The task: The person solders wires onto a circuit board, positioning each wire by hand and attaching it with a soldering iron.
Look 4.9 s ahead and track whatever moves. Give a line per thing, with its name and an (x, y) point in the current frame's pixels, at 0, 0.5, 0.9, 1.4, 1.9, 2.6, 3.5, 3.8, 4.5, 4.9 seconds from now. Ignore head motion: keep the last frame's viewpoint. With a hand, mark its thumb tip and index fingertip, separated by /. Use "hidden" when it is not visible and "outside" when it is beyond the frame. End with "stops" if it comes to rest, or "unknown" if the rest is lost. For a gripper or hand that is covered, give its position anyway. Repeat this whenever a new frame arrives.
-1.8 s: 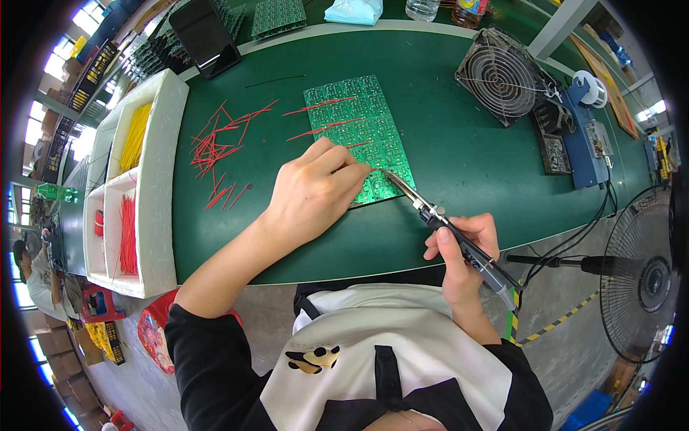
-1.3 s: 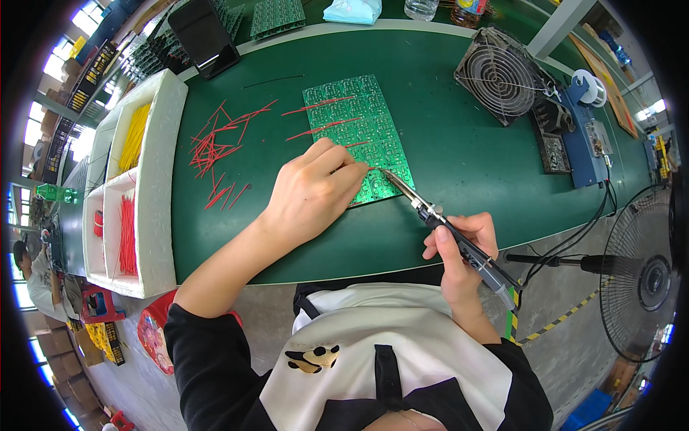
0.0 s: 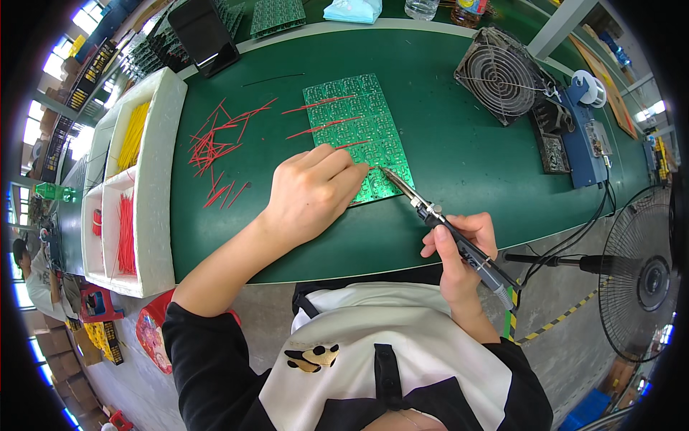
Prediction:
soldering iron: (446, 226) (445, 226) (445, 226) (448, 226) (445, 227) (445, 227) (483, 205) (471, 219) (472, 216) (457, 231)
green circuit board panel: (357, 136) (357, 136) (357, 136) (357, 136) (357, 136) (357, 136) (357, 136) (357, 136) (360, 117) (358, 116)
red wire: (371, 168) (372, 168) (372, 168) (372, 168) (372, 168) (372, 167) (372, 169) (371, 167) (365, 145) (365, 145)

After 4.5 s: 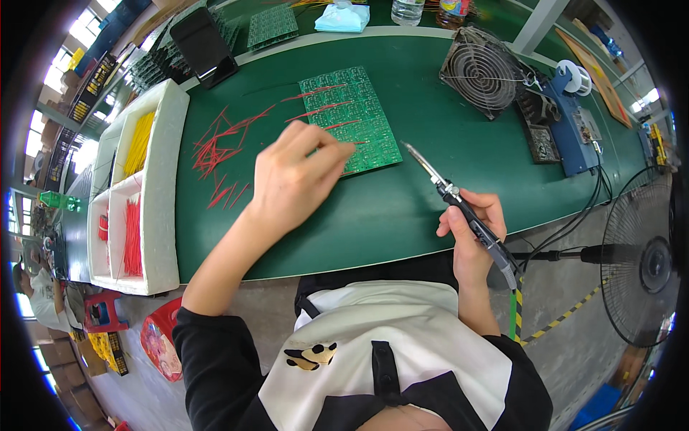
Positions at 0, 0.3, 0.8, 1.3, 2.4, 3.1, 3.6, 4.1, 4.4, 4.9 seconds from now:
soldering iron: (461, 206) (447, 221) (443, 218) (440, 219) (439, 220) (438, 220) (434, 221) (427, 228) (450, 222) (484, 177)
left hand: (339, 158)/(349, 152) (356, 171)/(360, 166) stops
right hand: (449, 210)/(462, 195) (439, 224)/(451, 219) (439, 219)/(447, 216) (436, 216)/(443, 217) (431, 222)/(439, 217) (430, 224)/(439, 216) (428, 224)/(437, 219) (418, 234)/(428, 224) (439, 233)/(454, 218) (482, 180)/(488, 174)

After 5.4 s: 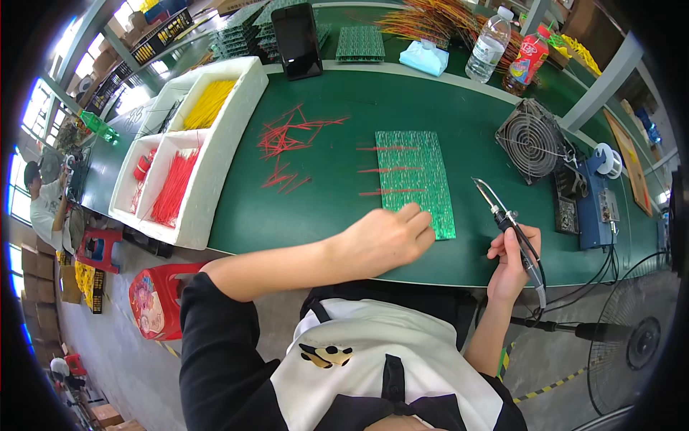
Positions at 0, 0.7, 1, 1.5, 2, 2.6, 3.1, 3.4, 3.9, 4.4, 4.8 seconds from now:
soldering iron: (510, 230) (508, 231) (509, 231) (507, 230) (505, 229) (505, 229) (504, 227) (502, 229) (501, 231) (520, 208) (507, 174)
small bunch of red wires: (309, 125) (340, 125) (322, 97) (316, 127) (319, 130) (323, 125) (326, 125) (330, 108) (331, 146) (390, 133) (418, 148)
left hand: (404, 244)/(416, 231) (332, 120)/(329, 117) (312, 99)/(310, 98) (311, 121)/(312, 120) (310, 126)/(313, 123) (313, 126)/(310, 123) (313, 130)/(312, 126) (327, 120)/(322, 119) (333, 153)/(336, 147) (379, 137)/(388, 124) (409, 151)/(414, 148)
right hand: (511, 229)/(514, 229) (507, 230)/(509, 230) (509, 230)/(511, 228) (507, 230)/(510, 230) (505, 230)/(509, 229) (504, 229)/(507, 229) (503, 229)/(506, 229) (502, 231)/(505, 230) (500, 232)/(505, 230) (516, 206)/(517, 208) (508, 163)/(507, 172)

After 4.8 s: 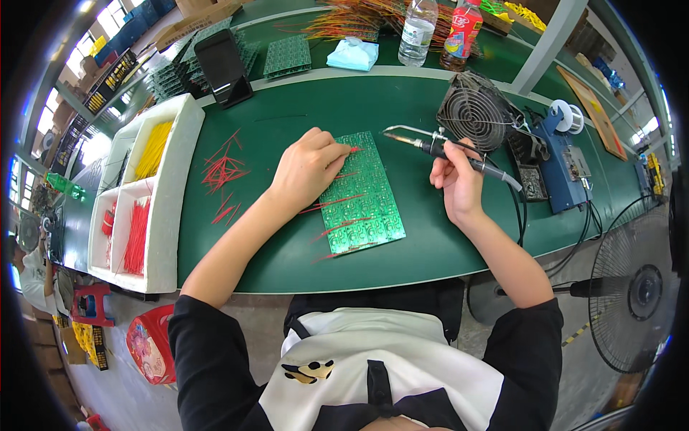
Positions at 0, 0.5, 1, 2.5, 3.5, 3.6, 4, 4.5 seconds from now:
soldering iron: (452, 154) (445, 161) (441, 165) (436, 168) (445, 157) (449, 155) (439, 176) (439, 200)
small bunch of red wires: (352, 150) (355, 150) (356, 150) (356, 150) (350, 151) (334, 143) (367, 164) (372, 170)
left hand: (343, 155)/(348, 150) (345, 156)/(349, 151) (345, 157)/(350, 151) (345, 157)/(351, 151) (338, 155)/(344, 148) (321, 148)/(325, 140) (354, 168)/(362, 162) (357, 176)/(365, 170)
right hand: (450, 143)/(452, 153) (446, 149)/(448, 161) (439, 156)/(444, 165) (431, 162)/(439, 171) (439, 158)/(444, 154) (444, 156)/(448, 153) (429, 177)/(438, 172) (432, 201)/(440, 198)

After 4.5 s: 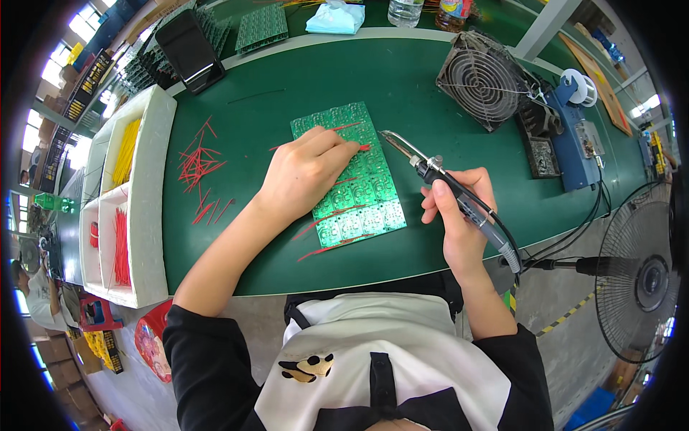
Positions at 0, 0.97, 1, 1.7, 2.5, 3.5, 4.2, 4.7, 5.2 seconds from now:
soldering iron: (444, 183) (439, 192) (438, 191) (437, 193) (462, 180) (458, 204) (452, 215) stops
small bunch of red wires: (363, 148) (363, 149) (362, 149) (363, 147) (358, 147) (374, 173) stops
left hand: (346, 156)/(356, 148) (347, 156)/(354, 149) (346, 156)/(354, 149) (341, 161)/(351, 149) (341, 154)/(351, 147) (355, 178)/(364, 173) (350, 180)/(360, 174) stops
right hand: (436, 185)/(445, 179) (431, 190)/(441, 189) (431, 189)/(440, 189) (428, 190)/(436, 190) (457, 180)/(461, 170) (458, 203)/(462, 204) (454, 211)/(461, 216) stops

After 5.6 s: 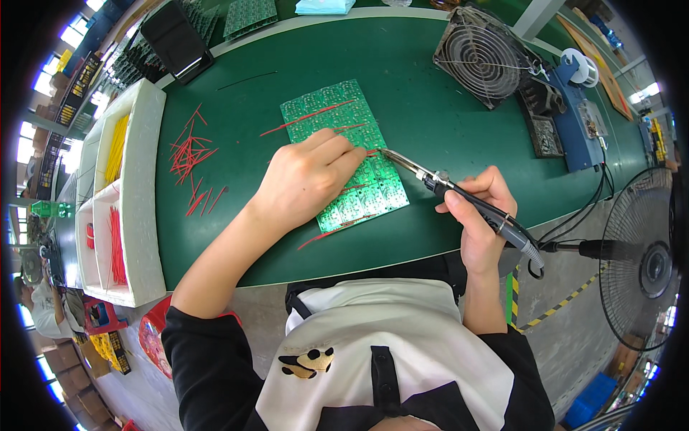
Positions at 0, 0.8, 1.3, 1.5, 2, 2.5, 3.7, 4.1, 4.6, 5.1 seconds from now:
soldering iron: (454, 193) (499, 202) (487, 208) (471, 206) (475, 194) (485, 185) (454, 205) (456, 203) (480, 196) (506, 190)
small bunch of red wires: (370, 153) (371, 159) (375, 160) (372, 157) (371, 154) (371, 155) (372, 156) (372, 155) (372, 155) (385, 185)
left hand: (347, 166)/(359, 155) (347, 171)/(359, 164) (351, 170)/(360, 165) (350, 165)/(360, 159) (354, 162)/(361, 156) (352, 163)/(359, 156) (349, 166)/(358, 158) (350, 166)/(358, 158) (350, 168)/(359, 159) (359, 195)/(368, 182)
right hand: (452, 190)/(465, 194) (501, 208)/(509, 206) (484, 214)/(497, 210) (467, 211)/(482, 207) (472, 197)/(481, 199) (484, 185)/(491, 190) (451, 203)/(461, 207) (451, 203)/(461, 207) (480, 199)/(486, 201) (502, 190)/(510, 194)

